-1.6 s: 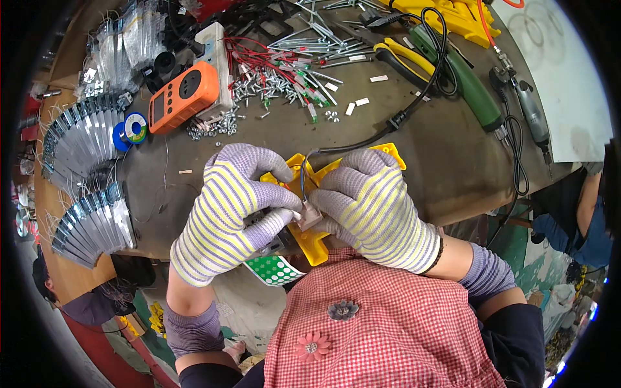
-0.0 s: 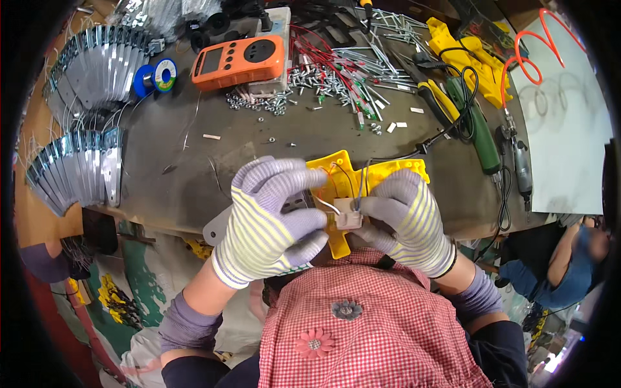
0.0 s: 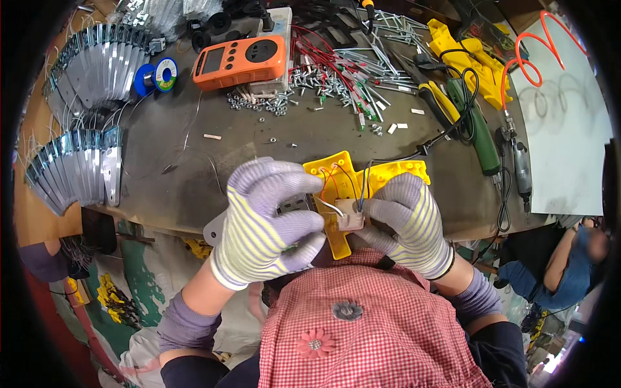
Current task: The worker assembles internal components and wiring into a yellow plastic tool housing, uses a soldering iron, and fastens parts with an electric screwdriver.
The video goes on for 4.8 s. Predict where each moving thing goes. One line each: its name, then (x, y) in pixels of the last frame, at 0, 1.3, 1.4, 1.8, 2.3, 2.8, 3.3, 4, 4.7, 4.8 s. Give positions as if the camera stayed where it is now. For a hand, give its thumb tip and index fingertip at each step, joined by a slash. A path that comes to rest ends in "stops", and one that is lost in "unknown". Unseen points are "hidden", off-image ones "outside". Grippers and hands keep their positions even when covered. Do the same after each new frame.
yellow housing half with metal blade: (343, 192) (337, 197) (338, 197) (338, 198) (335, 196) (330, 194) (333, 194) (333, 193) (336, 218) (335, 219)
white wired switch block: (349, 214) (348, 218) (350, 218) (346, 208) (344, 203) (345, 206) (347, 205) (346, 202) (344, 221) (343, 223)
left hand: (312, 237)/(313, 223) (332, 167)/(338, 149) (333, 167)/(340, 150) (337, 165)/(338, 151) (316, 234)/(324, 194) (318, 237)/(320, 194) (326, 240)/(313, 209) (322, 241)/(320, 198) (309, 271)/(299, 197) (308, 274)/(296, 201)
right hand: (357, 235)/(360, 213) (359, 232)/(364, 212) (363, 236)/(366, 212) (342, 212)/(351, 203) (359, 230)/(345, 203) (352, 231)/(347, 204) (355, 224)/(351, 203) (351, 218)/(345, 200) (354, 241)/(353, 221) (351, 242)/(353, 223)

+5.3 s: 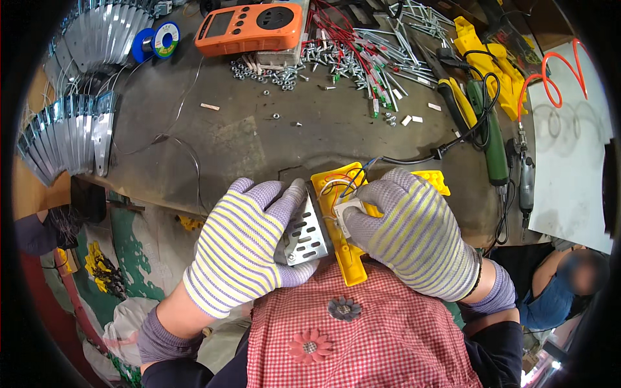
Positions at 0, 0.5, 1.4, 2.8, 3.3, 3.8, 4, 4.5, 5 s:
yellow housing half with metal blade: (340, 211) (339, 212) (341, 216) (345, 205) (340, 213) (340, 212) (341, 214) (343, 211) (350, 189)
white wired switch block: (349, 216) (353, 218) (352, 217) (328, 201) (323, 211) (321, 211) (324, 217) (327, 206) hidden
black power cord: (438, 152) (438, 152) (438, 152) (438, 152) (470, 135) (375, 150) (450, 162) stops
left hand: (302, 270)/(296, 188) (302, 266)/(297, 184) (306, 265)/(298, 184) (304, 243)/(335, 218) (306, 250)/(333, 236) (302, 251)/(326, 237) (305, 254)/(331, 240) (306, 246)/(332, 222) (338, 183)/(331, 144)
right hand: (365, 226)/(371, 219) (362, 241)/(352, 214) (364, 228)/(365, 218) (498, 175)/(515, 155) (358, 184)/(353, 158) (411, 150)/(415, 113) (413, 222)/(424, 165) (434, 206)/(439, 157) (500, 157)/(515, 131)

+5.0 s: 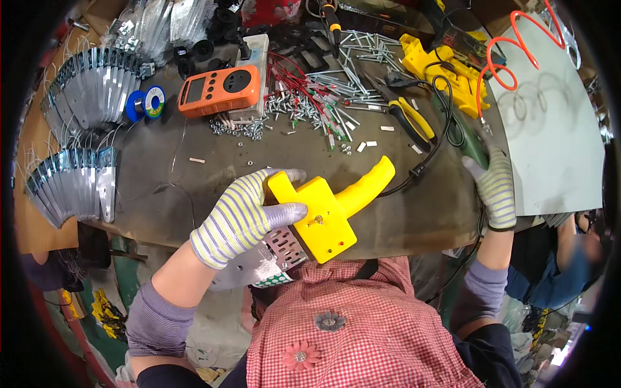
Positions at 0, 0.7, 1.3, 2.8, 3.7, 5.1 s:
yellow housing half with metal blade: (320, 215) (328, 223) (328, 223) (337, 216) (328, 215) (321, 211)
green electric screwdriver: (464, 136) (456, 72) (448, 123) (411, 281) (299, 110) (468, 226)
left hand: (307, 211)/(301, 180) (312, 217)/(306, 188) (316, 218)/(308, 192) (326, 208)/(308, 190) (313, 271)/(301, 235) (317, 230)/(311, 220)
right hand: (467, 157)/(477, 128) (436, 72)/(415, 31) (531, 139)/(457, 59) (415, 327)/(395, 297) (260, 152)/(259, 88) (539, 298)/(516, 257)

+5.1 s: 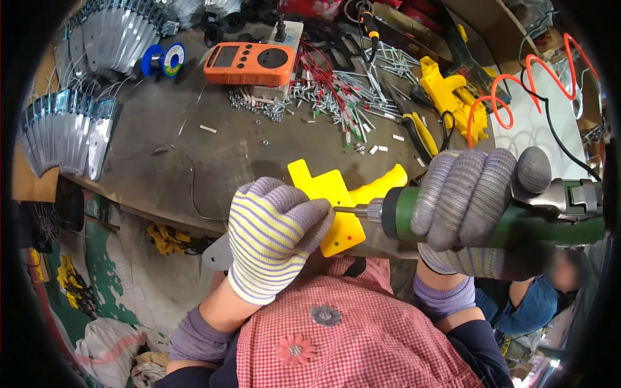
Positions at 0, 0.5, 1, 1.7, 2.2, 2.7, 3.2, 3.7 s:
yellow housing half with metal blade: (333, 202) (333, 202) (331, 210) (325, 211) (309, 224) (322, 266) (309, 198) (323, 197)
white wired switch block: hidden hidden hidden hidden hidden (302, 255) (300, 198) hidden
black power cord: (441, 150) (441, 150) (441, 150) (441, 150) (441, 150) (441, 150) (393, 163) (394, 194)
green electric screwdriver: (490, 215) (494, 204) (479, 181) (472, 175) (468, 144) (464, 153) (462, 168) (462, 168)
left hand: (324, 220)/(323, 208) (328, 226)/(329, 211) (314, 265)/(287, 195) (304, 259)/(290, 196) (270, 257)/(262, 195) (260, 246)/(270, 217) (263, 238)/(263, 170) (314, 208)/(321, 194)
right hand: (536, 283)/(541, 219) (546, 252)/(523, 106) (519, 234)/(422, 118) (459, 216)/(384, 138) (461, 162)/(485, 146) (461, 156)/(471, 138) (395, 166)/(395, 152) (399, 203)/(396, 186)

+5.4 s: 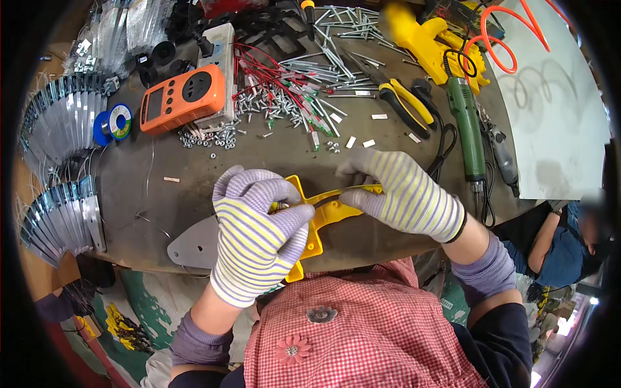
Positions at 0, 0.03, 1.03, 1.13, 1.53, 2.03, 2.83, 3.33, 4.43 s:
yellow housing half with metal blade: (303, 223) (304, 223) (291, 235) (290, 237) (300, 218) (292, 218) (293, 228) (300, 212) (275, 233)
white wired switch block: hidden hidden (280, 230) (283, 229) (292, 227) hidden hidden (287, 216) hidden
black power cord: (374, 190) (374, 190) (405, 182) stops
yellow housing cover half: (437, 35) (437, 35) (437, 35) (437, 35) (437, 35) (437, 35) (430, 42) (434, 5) (298, 224)
left hand: (296, 224)/(304, 213) (298, 227)/(306, 216) (317, 274)/(299, 235) (318, 272)/(299, 235) (311, 268)/(301, 237) (317, 268)/(308, 234) (306, 266)/(302, 239) (306, 254)/(304, 227) (270, 259)/(236, 239)
right hand: (350, 195)/(347, 179) (349, 194)/(346, 178) (282, 221)/(267, 198) (276, 223)/(265, 201) (332, 177)/(301, 165) (311, 234)/(304, 212) (428, 26)/(428, 26) (462, 19)/outside (323, 215)/(324, 183)

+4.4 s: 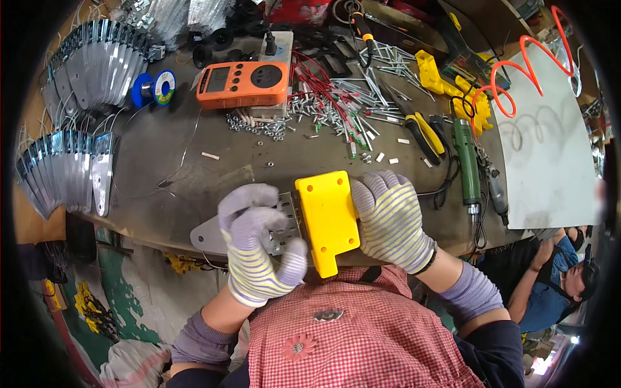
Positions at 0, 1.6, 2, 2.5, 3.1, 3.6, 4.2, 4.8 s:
yellow housing half with metal blade: (303, 225) (265, 212) (322, 203) (288, 220) stops
yellow housing cover half: (328, 218) hidden (338, 200) (310, 211) stops
long silver screw: hidden hidden hidden hidden (339, 156) (345, 169) (329, 175) (329, 175)
short silver screw: hidden hidden hidden hidden hidden hidden (308, 138) (283, 176)
left hand: (303, 243)/(280, 217) (375, 255)/(387, 186) (366, 242)/(374, 172) (321, 158)/(318, 120) (328, 165)/(336, 162) (333, 174)/(358, 162) (299, 142)/(306, 130) (278, 178)/(289, 162)
right hand: (347, 215)/(354, 186) (332, 189)/(338, 177) (383, 124)/(386, 117) (374, 132)/(375, 113) (383, 230)/(374, 218) (380, 228)/(367, 220) (359, 213)/(349, 196) (322, 113)/(317, 110)

